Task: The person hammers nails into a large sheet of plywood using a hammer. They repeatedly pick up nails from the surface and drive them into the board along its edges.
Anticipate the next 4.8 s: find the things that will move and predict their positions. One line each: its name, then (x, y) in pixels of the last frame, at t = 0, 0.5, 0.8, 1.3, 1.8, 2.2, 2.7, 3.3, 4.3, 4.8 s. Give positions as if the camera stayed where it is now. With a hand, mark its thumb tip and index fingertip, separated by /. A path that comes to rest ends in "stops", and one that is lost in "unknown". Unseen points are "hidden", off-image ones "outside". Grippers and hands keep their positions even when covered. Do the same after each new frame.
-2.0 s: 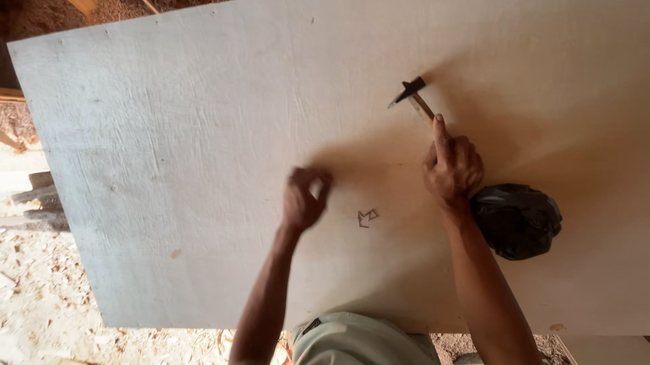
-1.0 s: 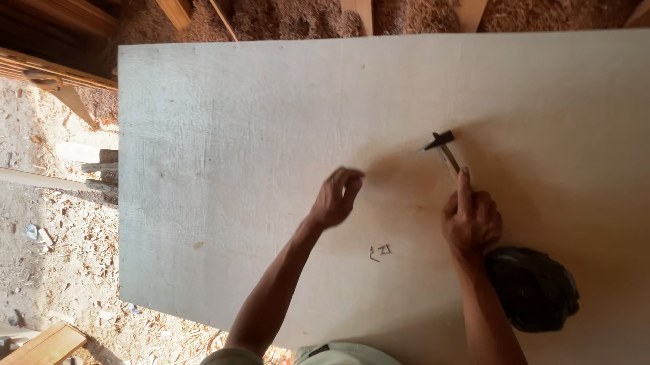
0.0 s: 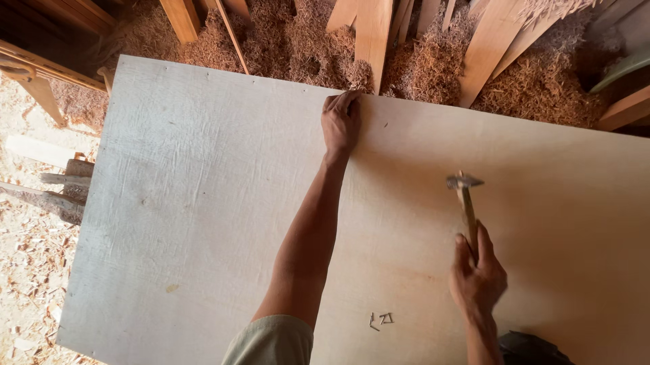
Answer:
hammer with wooden handle: (466, 206) (364, 93) (359, 87) (355, 89) (357, 92) (358, 91) (440, 226) (523, 356) (542, 344) (540, 324)
small metal nail: hidden hidden hidden hidden hidden hidden hidden hidden (439, 150) (422, 110)
left hand: (355, 99)/(359, 92) (352, 97)/(343, 79) (351, 96)/(344, 78) (346, 103)/(333, 79) (346, 92)/(343, 83) (345, 100)/(336, 77) (348, 99)/(347, 80) (359, 307)/(363, 303) (431, 151)/(435, 149) (420, 109)/(421, 106)
right hand: (461, 238)/(478, 221) (377, 128)/(389, 100) (381, 129)/(390, 100) (375, 128)/(384, 99) (372, 132)/(378, 102) (376, 132)/(383, 101) (448, 253)/(459, 235) (515, 361)/(529, 352) (523, 350)/(535, 337) (511, 339)/(530, 324)

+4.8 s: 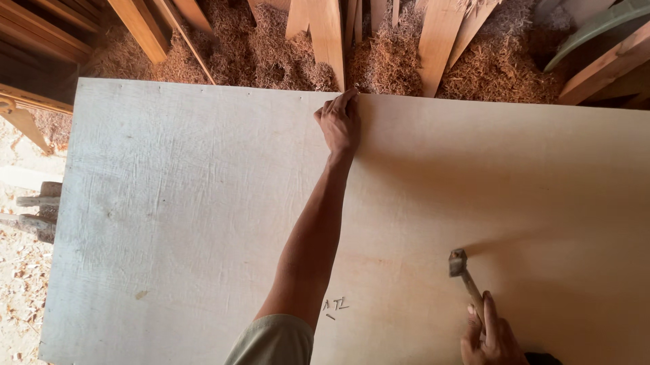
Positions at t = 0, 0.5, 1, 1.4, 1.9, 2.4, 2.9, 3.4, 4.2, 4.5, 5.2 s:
hammer with wooden handle: (470, 286) (392, 157) (398, 162) (398, 162) (398, 162) (398, 162) (398, 162) (398, 162) (389, 175) (473, 141) (463, 94)
small metal nail: (356, 95) (356, 92) (358, 91) (358, 92) (360, 91) (398, 95) (430, 92) (432, 89) (424, 94) stops
left hand: (354, 95)/(356, 92) (356, 93)/(357, 87) (353, 90)/(356, 83) (355, 91)/(357, 85) (357, 91)/(359, 86) (398, 94)/(402, 92) (436, 84)/(438, 85) (433, 86)/(435, 85) (425, 92)/(435, 79) (429, 94)/(439, 70) (425, 94)/(426, 66)
right hand: (464, 308)/(480, 291) (403, 183)/(415, 204) (371, 88)/(374, 86) (419, 81)/(431, 98) (457, 90)/(464, 100) (454, 94)/(457, 100) (451, 91)/(452, 89) (446, 91)/(451, 87) (379, 197)/(390, 185) (452, 181)/(471, 155) (456, 136)/(474, 104)

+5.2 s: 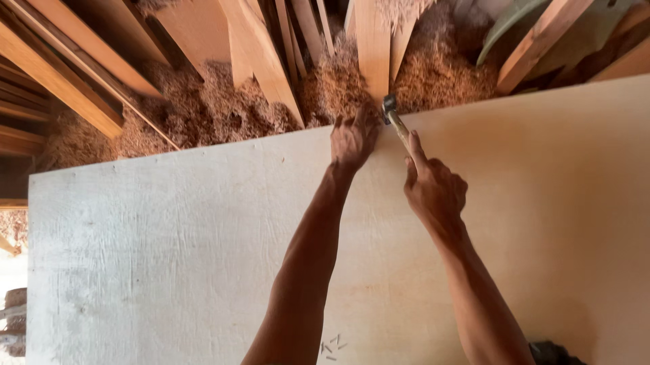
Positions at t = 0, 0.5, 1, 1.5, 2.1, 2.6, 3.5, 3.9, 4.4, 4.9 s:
hammer with wooden handle: (400, 129) (410, 125) (409, 126) (397, 128) (387, 154) (383, 158) (390, 143) (387, 140) (327, 136) (318, 131)
left hand: (375, 122)/(369, 97) (361, 124)/(354, 99) (362, 120)/(355, 96) (363, 118)/(355, 96) (264, 303)/(267, 296) (295, 334)/(290, 329) (321, 131)/(323, 130) (320, 129)/(326, 130) (319, 129)/(313, 118) (313, 131)/(297, 106)
right hand: (409, 161)/(418, 130) (409, 154)/(422, 125) (410, 158)/(417, 129) (410, 164)/(408, 129) (411, 180)/(410, 154) (406, 180)/(405, 152) (400, 170)/(409, 140) (395, 166)/(410, 140) (354, 164)/(357, 135) (348, 158)/(351, 130)

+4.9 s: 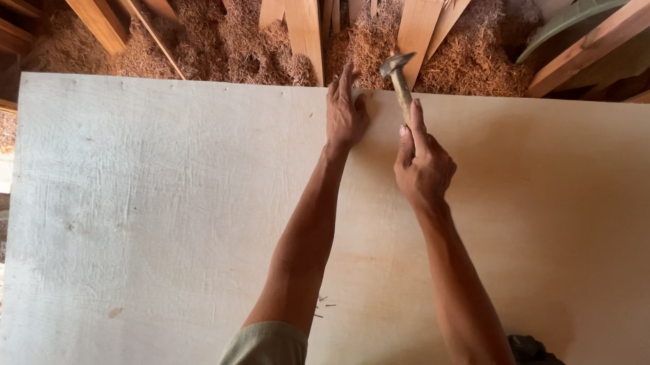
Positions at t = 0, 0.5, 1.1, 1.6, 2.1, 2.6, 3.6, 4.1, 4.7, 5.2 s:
hammer with wooden handle: (402, 91) (386, 105) (386, 103) (388, 109) (396, 121) (392, 110) (383, 107) (344, 96) (348, 93) (334, 95)
small metal nail: hidden hidden hidden hidden (292, 315) (325, 159) (323, 97) stops
left hand: (357, 96)/(349, 65) (354, 97)/(350, 66) (352, 99)/(357, 73) (264, 278)/(266, 272) (290, 310)/(286, 311) (317, 154)/(320, 150) (323, 98)/(325, 89) (321, 99)/(304, 76) (311, 106)/(297, 75) (311, 102)/(300, 72)
right hand: (402, 130)/(416, 101) (396, 144)/(400, 116) (393, 136)/(400, 104) (393, 144)/(402, 114) (396, 149)/(405, 122) (393, 143)/(404, 114) (386, 138)/(398, 110) (352, 128)/(357, 99) (351, 127)/(355, 98) (350, 130)/(350, 98)

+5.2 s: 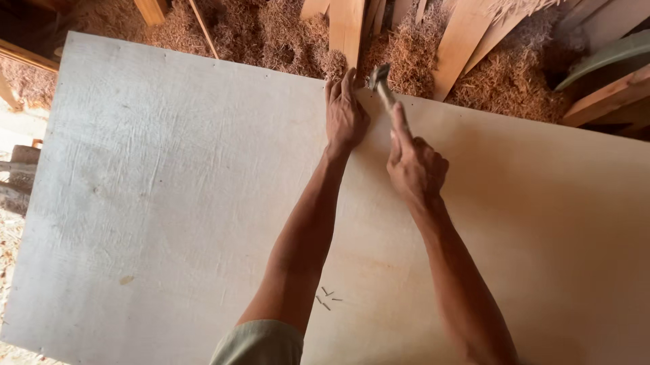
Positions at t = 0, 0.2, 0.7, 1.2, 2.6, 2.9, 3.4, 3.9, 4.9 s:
hammer with wooden handle: (387, 97) (386, 116) (387, 343) (392, 355) outside (295, 358) (245, 351) outside outside
small metal nail: hidden hidden hidden hidden hidden hidden (209, 297) (216, 300) (267, 362)
left hand: (357, 102)/(353, 71) (362, 98)/(362, 82) (369, 132)/(369, 106) (289, 311)/(287, 290) (223, 303)/(225, 298) (227, 295)/(229, 292) (212, 301)/(212, 292) (216, 304)/(217, 299) (262, 364)/(262, 360)
right hand: (396, 133)/(403, 102) (400, 156)/(403, 126) (389, 343)/(396, 320) outside/(396, 360) outside outside outside/(255, 357) outside outside

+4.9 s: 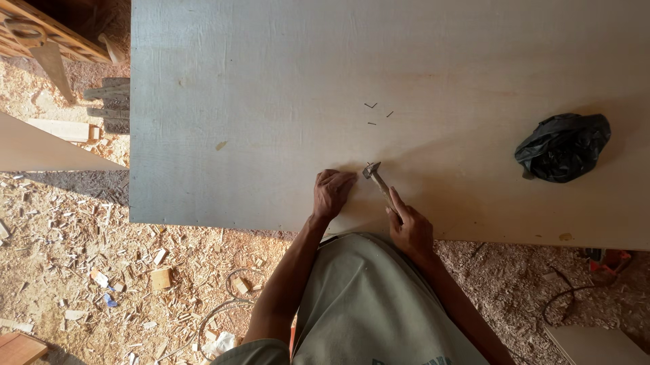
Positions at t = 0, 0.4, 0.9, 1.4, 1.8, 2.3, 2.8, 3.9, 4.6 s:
hammer with wooden handle: (382, 185) (373, 188) (372, 191) (378, 197) (374, 194) (378, 191) (375, 179) (385, 158) (370, 134)
small metal nail: (372, 124) (372, 124) (372, 124) (372, 124) (372, 124) (372, 124) (335, 125) (347, 121) (343, 116)
left hand: (352, 180)/(352, 173) (352, 181)/(347, 165) (339, 180)/(336, 166) (340, 181)/(340, 171) (339, 178)/(341, 169) (355, 131)/(357, 130) (337, 131)/(334, 128) (350, 130)/(352, 127) (351, 130)/(344, 120)
right hand: (388, 210)/(393, 185) (384, 211)/(384, 188) (386, 216)/(386, 193) (391, 215)/(385, 193) (395, 216)/(386, 195) (393, 215)/(389, 192) (385, 201)/(387, 176) (388, 179)/(396, 157) (378, 156)/(381, 133)

